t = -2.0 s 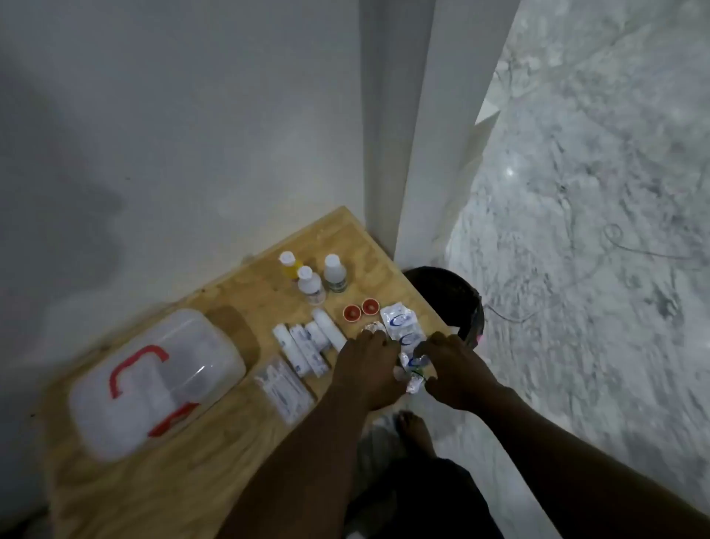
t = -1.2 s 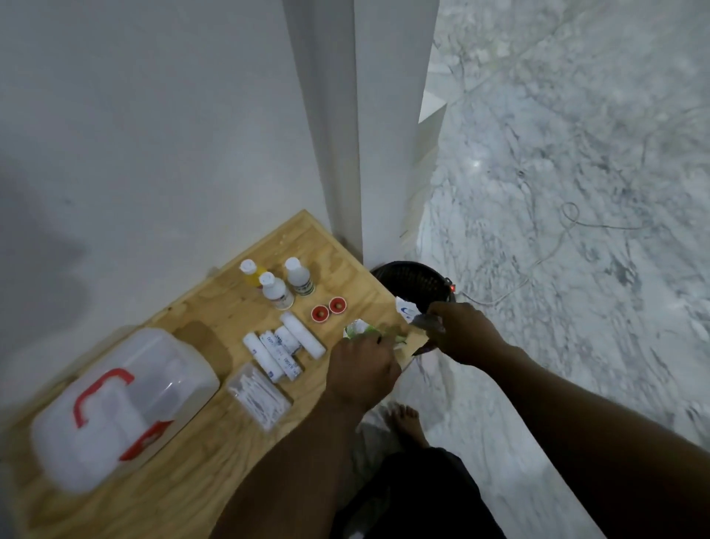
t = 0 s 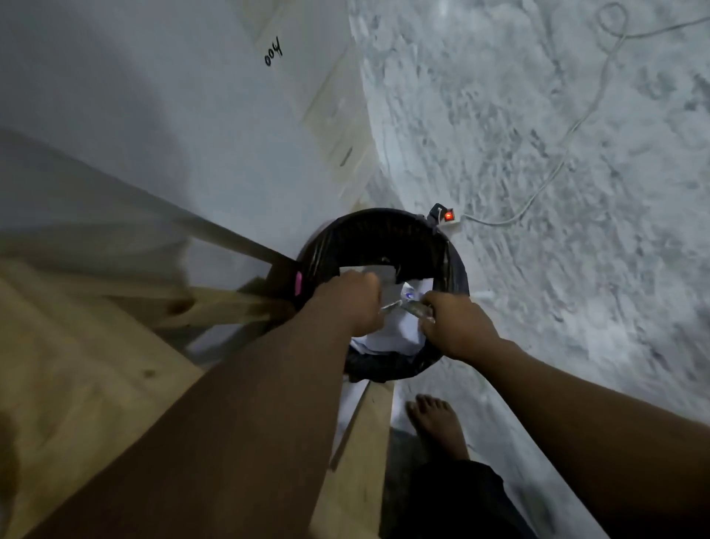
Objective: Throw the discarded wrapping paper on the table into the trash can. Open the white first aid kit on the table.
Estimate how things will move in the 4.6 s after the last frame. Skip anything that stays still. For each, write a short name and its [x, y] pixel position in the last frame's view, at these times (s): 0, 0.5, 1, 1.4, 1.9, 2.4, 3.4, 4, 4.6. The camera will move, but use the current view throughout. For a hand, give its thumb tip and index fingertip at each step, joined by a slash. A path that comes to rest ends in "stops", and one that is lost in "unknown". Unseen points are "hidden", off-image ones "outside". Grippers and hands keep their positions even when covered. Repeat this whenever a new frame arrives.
white and blue foil wrappers: [414, 302] [382, 320] hidden hidden hidden hidden hidden hidden hidden
green and silver foil wrapper: [387, 306] [342, 344] hidden hidden hidden hidden hidden hidden hidden
left hand: [382, 316]/[372, 302] [347, 311]/[335, 293] unknown
right hand: [426, 321]/[424, 317] [402, 308]/[397, 283] unknown

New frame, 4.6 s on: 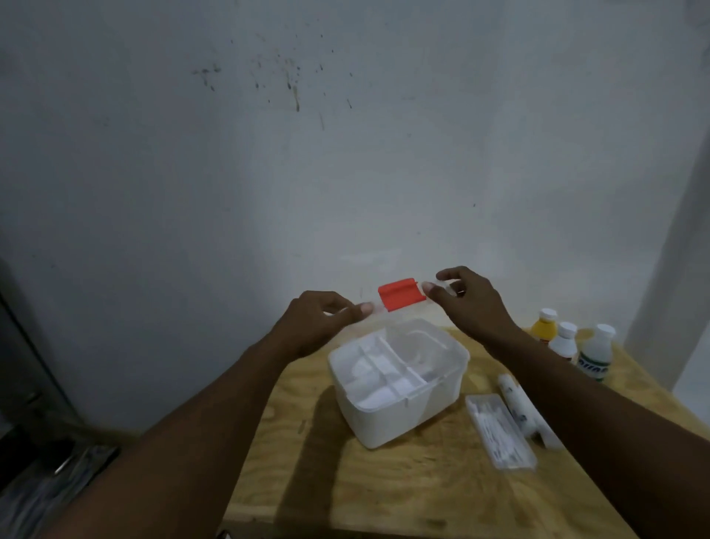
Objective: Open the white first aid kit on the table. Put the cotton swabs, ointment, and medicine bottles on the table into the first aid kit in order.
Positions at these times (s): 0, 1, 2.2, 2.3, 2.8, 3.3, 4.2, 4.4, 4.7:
white first aid kit with red handle: [398, 378] [403, 381] [400, 391] [399, 390] [444, 389] stops
clear pack of cotton swabs: [500, 431] [500, 431] [500, 431] [500, 431] [496, 437] [475, 291] [419, 382] [417, 383] hidden
left hand: [371, 304]/[357, 316] [344, 290]/[342, 316] [331, 350]/[332, 347] [331, 349]/[332, 346] [333, 348]/[332, 343] [332, 345]/[333, 347] [334, 348]/[338, 357] stops
right hand: [425, 282]/[436, 277] [416, 287]/[417, 286] [472, 354]/[471, 371] [483, 378]/[492, 393] [468, 424]/[501, 400] [468, 284]/[494, 277] [423, 372]/[421, 365] [425, 362]/[426, 361] [407, 375]/[401, 382]

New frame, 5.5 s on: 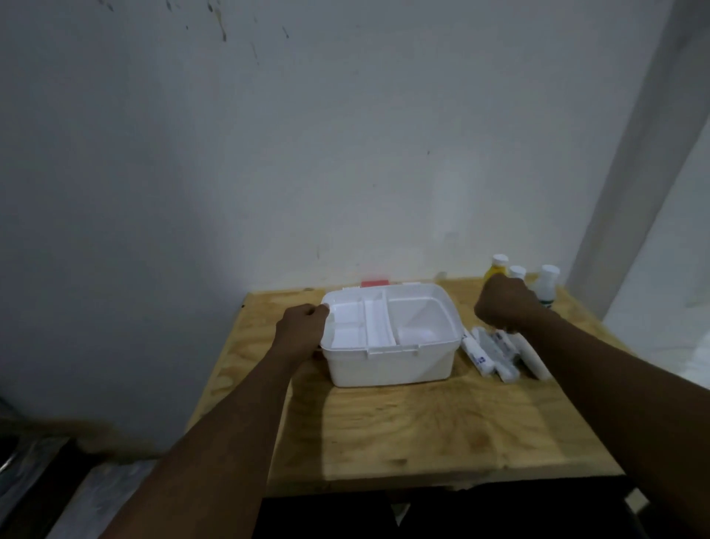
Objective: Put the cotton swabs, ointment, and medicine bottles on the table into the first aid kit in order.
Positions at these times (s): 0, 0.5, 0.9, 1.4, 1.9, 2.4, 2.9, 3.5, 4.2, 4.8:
short white roll with blue print: [507, 345] [494, 335] [380, 285] [363, 330] stops
long plain white roll: [531, 357] [531, 357] [531, 357] [531, 357] [531, 357] [517, 336] [493, 285] [385, 315] [387, 322] [387, 322]
white medicine bottle with red label: [517, 278] [517, 278] [517, 278] [517, 278] [517, 278] [517, 278] [517, 278] [517, 278] [517, 278] [500, 284]
right hand: [486, 306]/[492, 309] [494, 335]/[497, 332] [375, 292]/[380, 273] [367, 332]/[348, 330] [407, 289]/[389, 286] [523, 346]/[527, 336] [477, 288]/[495, 283] [374, 316]/[386, 304] [457, 267]/[468, 253] [493, 257]/[516, 254]

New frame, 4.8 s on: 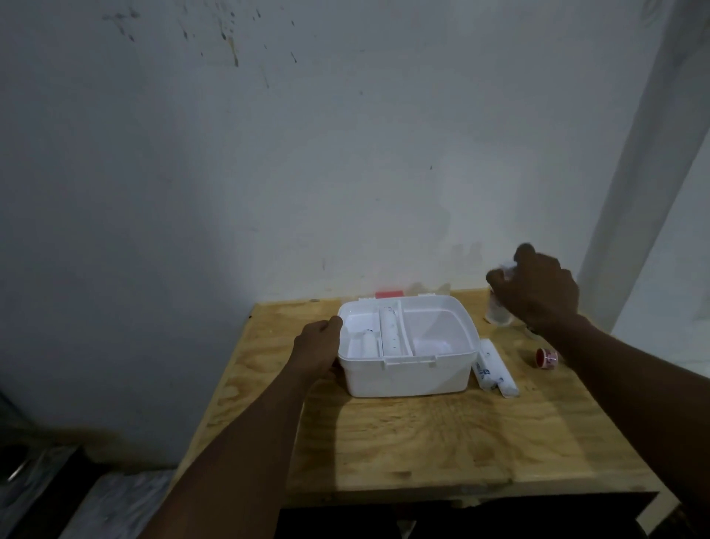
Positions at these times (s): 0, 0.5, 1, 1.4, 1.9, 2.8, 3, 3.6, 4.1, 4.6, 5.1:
white medicine bottle with red label: [501, 297] [421, 304] [414, 324] stops
small red tape roll: [546, 359] [546, 359] [546, 359] [546, 359] [546, 359] hidden hidden [563, 357] [567, 354] [454, 255] [338, 279]
small red tape roll: [581, 360] [581, 360] [581, 360] [581, 360] [581, 360] [596, 359] [595, 358] [594, 358] [592, 356] [511, 251] [376, 273]
left hand: [335, 319]/[346, 338] [336, 319]/[342, 339] [335, 319]/[341, 341] [335, 303]/[337, 321] [527, 303]/[519, 302] [560, 362]/[538, 348] [562, 352]/[538, 349] [568, 361]/[550, 351] [565, 353]/[553, 351] [455, 253]/[445, 254] [348, 281]/[341, 280]
right hand: [495, 270]/[518, 267] [412, 279]/[431, 273] [407, 302]/[417, 297] [416, 291]/[434, 282] [562, 286]/[578, 289] [582, 359]/[593, 363] [581, 359]/[590, 362] [583, 364]/[587, 353] [582, 355]/[587, 353] [499, 250]/[506, 249] [366, 273]/[376, 270]

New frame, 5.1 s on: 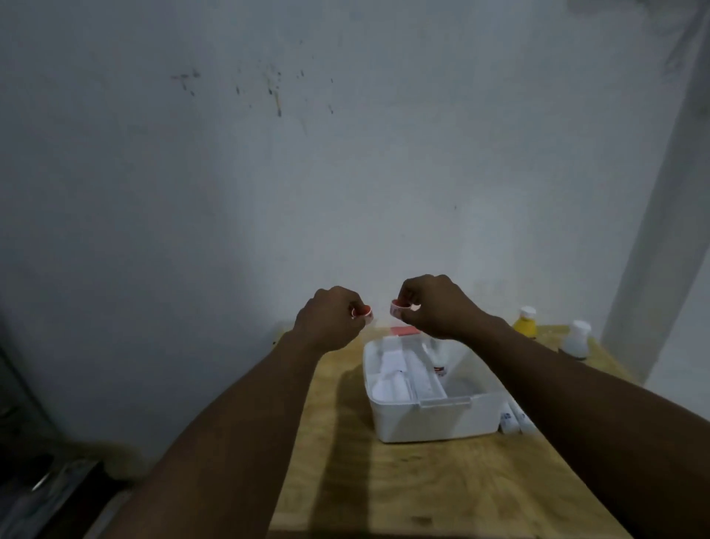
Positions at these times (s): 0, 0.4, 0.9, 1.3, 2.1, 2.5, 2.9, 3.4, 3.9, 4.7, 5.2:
long white roll with blue print: [524, 418] [524, 418] [524, 418] [524, 418] [524, 418] [524, 418] [524, 418] [524, 418] [524, 418] [537, 400] [557, 405]
small red tape roll: [364, 313] [376, 342] [378, 361] stops
small red tape roll: [401, 309] [395, 343] [390, 353] stops
left hand: [373, 315]/[366, 313] [381, 345]/[377, 341] [382, 363]/[378, 360] [382, 358]/[377, 358] [377, 356]/[376, 350] [373, 354]/[373, 348] [374, 355]/[375, 349] [376, 340]/[374, 335] [518, 384]/[514, 364] [516, 419]/[511, 410] [522, 417]/[519, 420]
right hand: [391, 309]/[400, 305] [387, 345]/[393, 339] [383, 350]/[384, 345] [387, 347]/[386, 342] [386, 347]/[386, 340] [386, 346]/[384, 339] [411, 340]/[408, 329] [429, 330]/[425, 319] [545, 391]/[538, 384] [534, 418]/[542, 405] [563, 413]/[562, 397]

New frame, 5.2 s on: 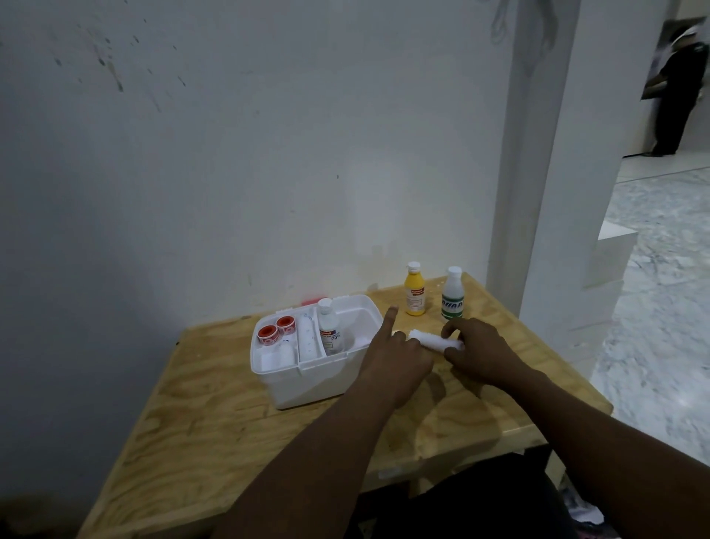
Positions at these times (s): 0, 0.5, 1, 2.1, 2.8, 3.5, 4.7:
long white roll with blue print: hidden [433, 340] [420, 343] [330, 341] [332, 344] [332, 346] hidden
long white roll with blue print: [436, 342] [465, 329] [460, 339] [361, 333] [358, 336] [356, 337] [357, 342]
left hand: [408, 360]/[408, 363] [430, 316]/[440, 310] [431, 328]/[427, 314] [333, 346]/[334, 330] [338, 334]/[335, 324] [333, 344]/[340, 321] [365, 277]/[357, 278]
right hand: [443, 349]/[443, 335] [454, 314]/[454, 313] [452, 335]/[452, 324] [359, 334]/[351, 320] [355, 323]/[350, 325] [356, 326]/[350, 323] [417, 262]/[411, 263]

